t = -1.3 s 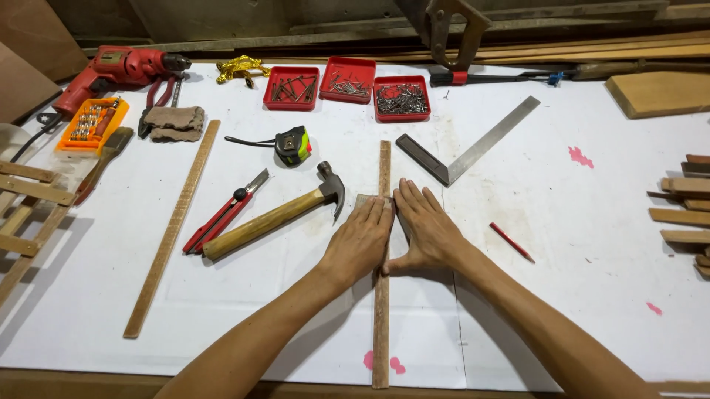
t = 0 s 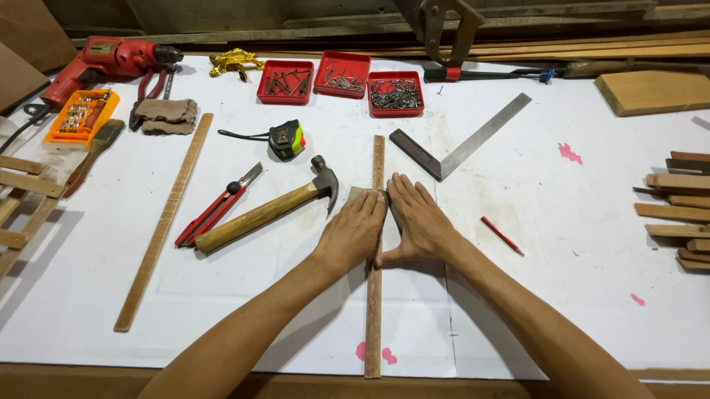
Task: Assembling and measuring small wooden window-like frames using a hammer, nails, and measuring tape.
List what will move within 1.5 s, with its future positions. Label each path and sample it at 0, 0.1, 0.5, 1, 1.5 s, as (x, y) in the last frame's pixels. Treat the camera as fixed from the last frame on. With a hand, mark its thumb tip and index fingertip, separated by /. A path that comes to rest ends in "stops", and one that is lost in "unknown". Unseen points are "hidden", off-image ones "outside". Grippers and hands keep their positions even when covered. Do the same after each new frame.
small piece of sandpaper: (366, 198) (369, 184) (373, 141) (367, 214) (366, 190)
left hand: (379, 230)/(380, 195) (376, 205)/(381, 182) (382, 160)/(383, 136) (382, 248)/(379, 213) (374, 211)/(377, 190)

